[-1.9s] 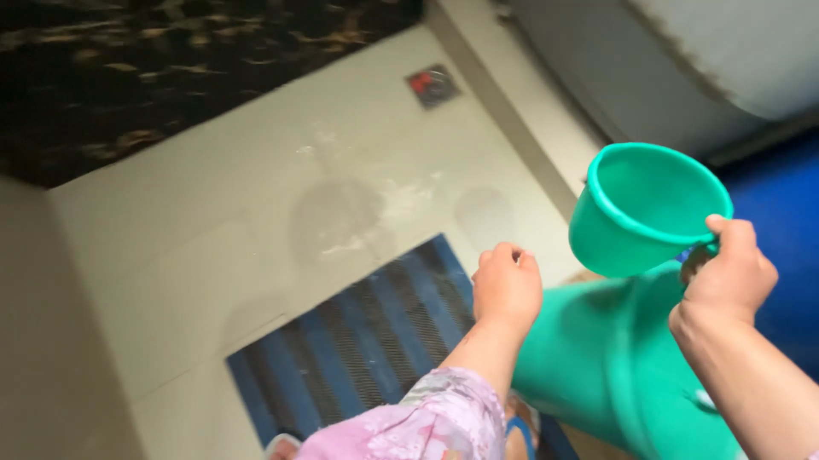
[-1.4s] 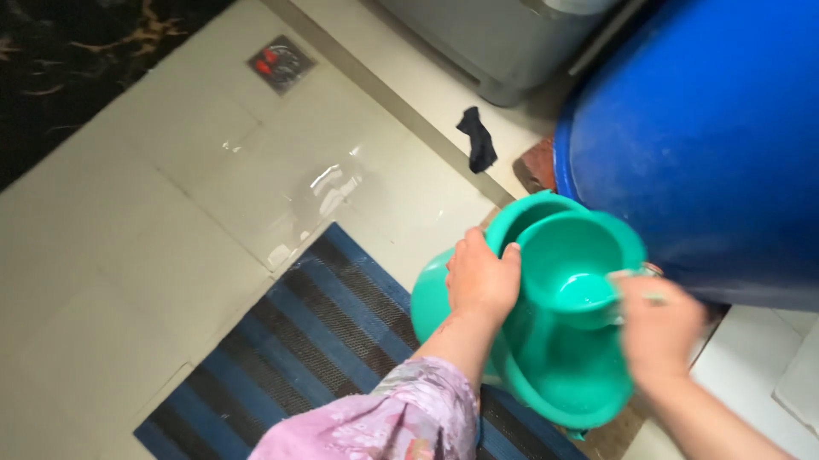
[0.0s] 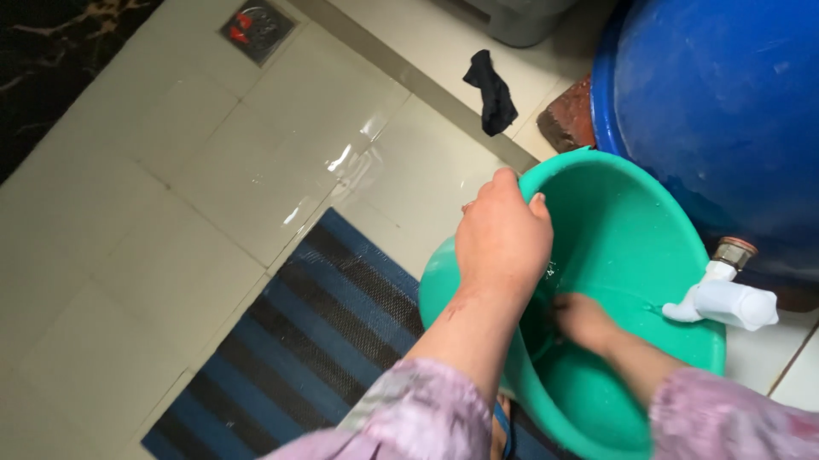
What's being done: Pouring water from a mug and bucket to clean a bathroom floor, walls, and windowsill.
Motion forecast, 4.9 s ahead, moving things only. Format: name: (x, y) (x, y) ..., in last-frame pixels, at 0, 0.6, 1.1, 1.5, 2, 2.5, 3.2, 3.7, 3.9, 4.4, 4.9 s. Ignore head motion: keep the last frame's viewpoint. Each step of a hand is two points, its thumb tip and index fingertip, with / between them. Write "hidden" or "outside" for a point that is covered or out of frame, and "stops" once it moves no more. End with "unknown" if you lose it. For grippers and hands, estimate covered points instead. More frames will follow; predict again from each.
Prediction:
green plastic mug: (543, 330) (630, 263) (592, 244) outside outside outside outside outside outside outside outside
green plastic bucket: (589, 307) (547, 310) stops
left hand: (539, 201)/(512, 194) (451, 217)/(436, 206) (101, 368)/(118, 357) outside outside outside outside outside outside outside outside
right hand: (547, 318)/(546, 319) (689, 303)/(706, 301) (676, 342)/(681, 314) outside outside outside outside outside outside outside outside

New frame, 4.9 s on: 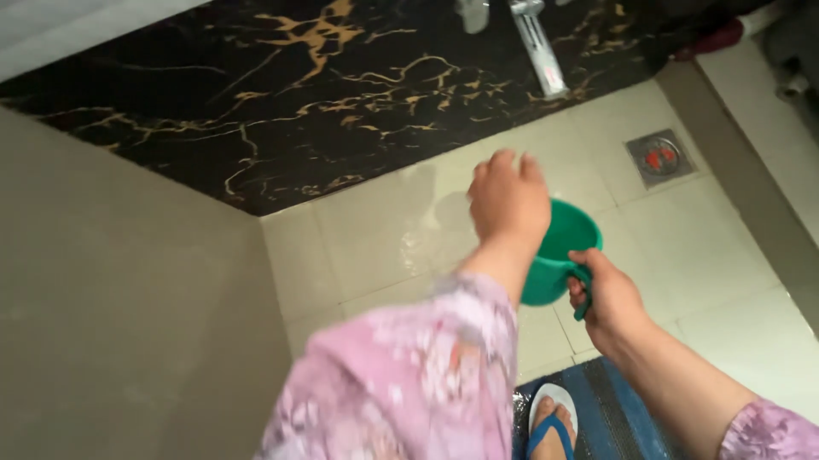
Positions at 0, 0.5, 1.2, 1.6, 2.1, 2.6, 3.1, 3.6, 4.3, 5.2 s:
green plastic mug: (562, 252) (585, 307) (566, 278) (540, 221) (546, 231) (618, 242) outside outside outside outside
left hand: (530, 158)/(512, 153) (573, 87)/(565, 124) (536, 172)/(525, 176) (493, 190)/(488, 192) (502, 186)/(498, 190) (562, 205)/(555, 205) (739, 311)/(719, 315) outside outside outside
right hand: (575, 253)/(579, 268) (610, 275)/(612, 292) (581, 280)/(578, 293) (575, 167)/(567, 182) (584, 179)/(579, 200) (671, 222)/(662, 244) outside outside outside outside

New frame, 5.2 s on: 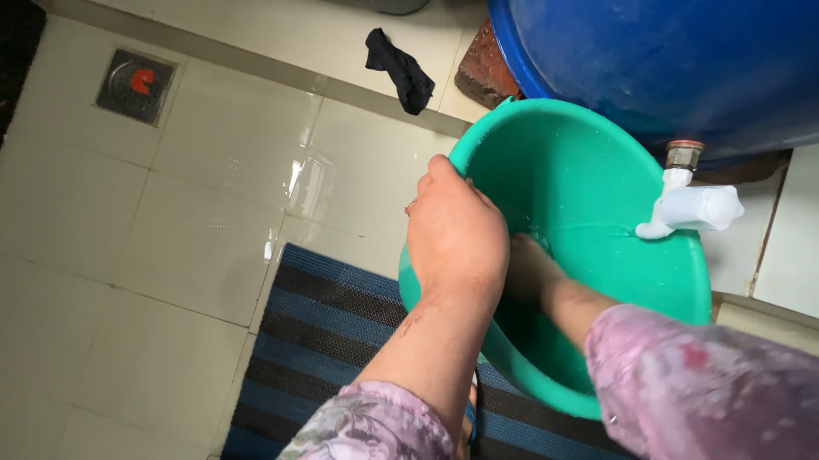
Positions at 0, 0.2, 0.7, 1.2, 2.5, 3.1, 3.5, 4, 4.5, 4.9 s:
green plastic mug: (518, 234) (503, 288) (559, 242) (560, 223) (50, 430) (4, 415) outside outside (80, 382) (378, 315)
green plastic bucket: (569, 258) (553, 272) (539, 305) (445, 403) stops
left hand: (470, 185)/(450, 177) (453, 194)/(434, 186) (453, 203)/(417, 187) (296, 264)/(297, 247) outside outside outside outside outside (203, 304)/(219, 300)
right hand: (498, 276)/(494, 266) (517, 281)/(519, 278) (623, 265)/(619, 266) (651, 259)/(673, 261) (34, 398)/(65, 407) (14, 396)/(41, 400) outside outside (127, 368)/(150, 375) (378, 279)/(397, 303)

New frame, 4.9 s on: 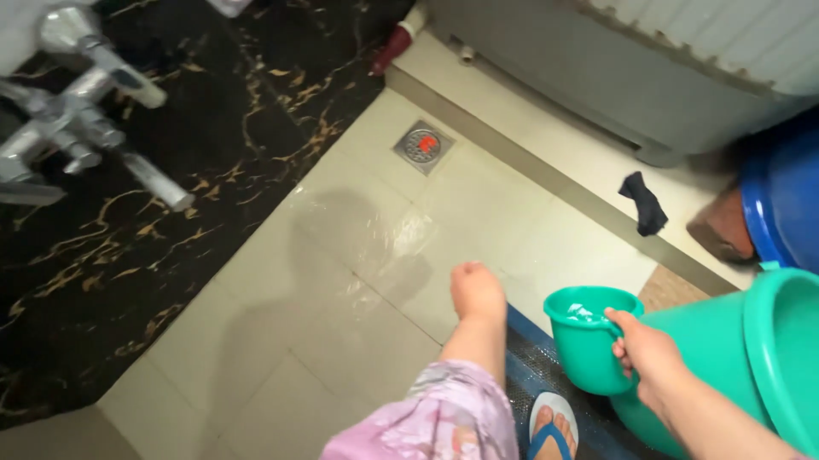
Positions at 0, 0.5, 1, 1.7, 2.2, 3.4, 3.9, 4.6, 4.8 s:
green plastic mug: (592, 337) (598, 286) (560, 285) (364, 416) outside (264, 438) (539, 274) (738, 381) (703, 392)
green plastic bucket: (729, 364) (729, 364) (729, 364) (729, 364) (729, 364) (729, 364) (729, 364) (776, 444) (784, 417)
left hand: (473, 263)/(473, 267) (492, 262)/(488, 269) (438, 297)/(437, 302) (305, 436)/(311, 430) outside outside (448, 370)/(451, 368) (702, 353)/(664, 341) (702, 335)/(671, 333)
right hand: (608, 312)/(616, 337) (629, 282)/(633, 299) (574, 271)/(582, 287) (397, 402)/(417, 411) outside (299, 410)/(315, 431) (608, 306)/(601, 312) (801, 403)/(795, 409) (730, 381)/(729, 395)

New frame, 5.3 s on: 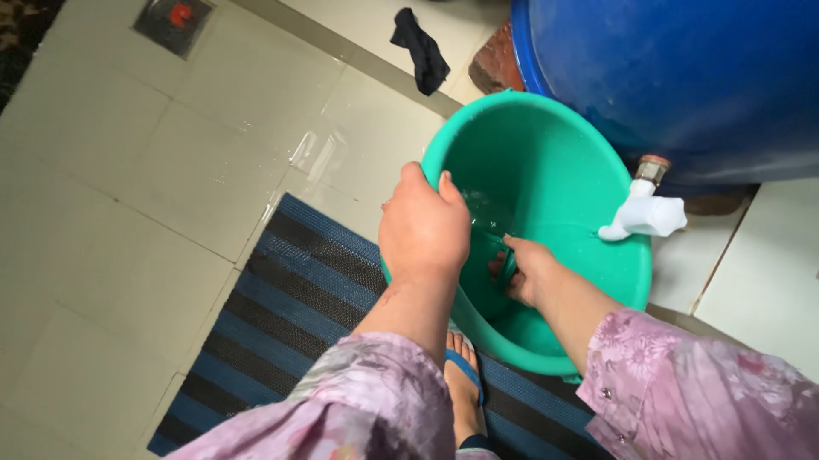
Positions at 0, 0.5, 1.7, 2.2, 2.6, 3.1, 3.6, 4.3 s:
green plastic mug: (485, 266) (487, 267) (615, 273) hidden hidden hidden hidden hidden
green plastic bucket: (527, 236) (543, 229) (535, 379) hidden hidden hidden hidden hidden
left hand: (448, 176)/(426, 184) (452, 171)/(429, 179) (420, 235)/(364, 227) unknown
right hand: (506, 239)/(502, 250) (508, 235)/(500, 251) (674, 322)/(667, 321) unknown

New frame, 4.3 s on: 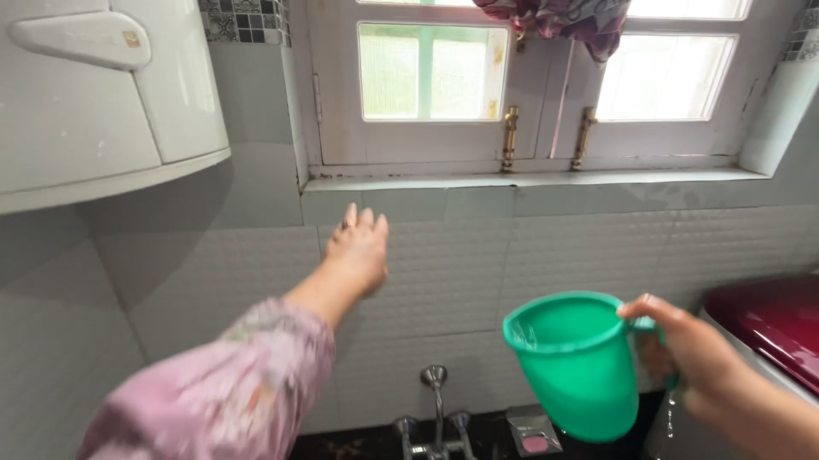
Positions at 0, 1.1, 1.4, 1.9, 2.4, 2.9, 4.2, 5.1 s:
green plastic mug: (575, 362) (463, 225) (499, 220) (517, 211) (537, 238) (541, 249) (631, 286) (651, 283)
left hand: (380, 268)/(377, 220) (397, 270)/(396, 223) (393, 253)/(410, 211) (430, 253)/(419, 231) (417, 251)/(417, 188) (438, 240)/(418, 194) (501, 233)/(506, 212) (519, 227)/(518, 202)
right hand: (631, 309)/(642, 328) (497, 170)/(513, 178) (524, 160)/(543, 170) (547, 152)/(564, 163) (559, 177)/(578, 185) (584, 204)/(605, 218) (667, 231)/(686, 243) (684, 231)/(702, 242)

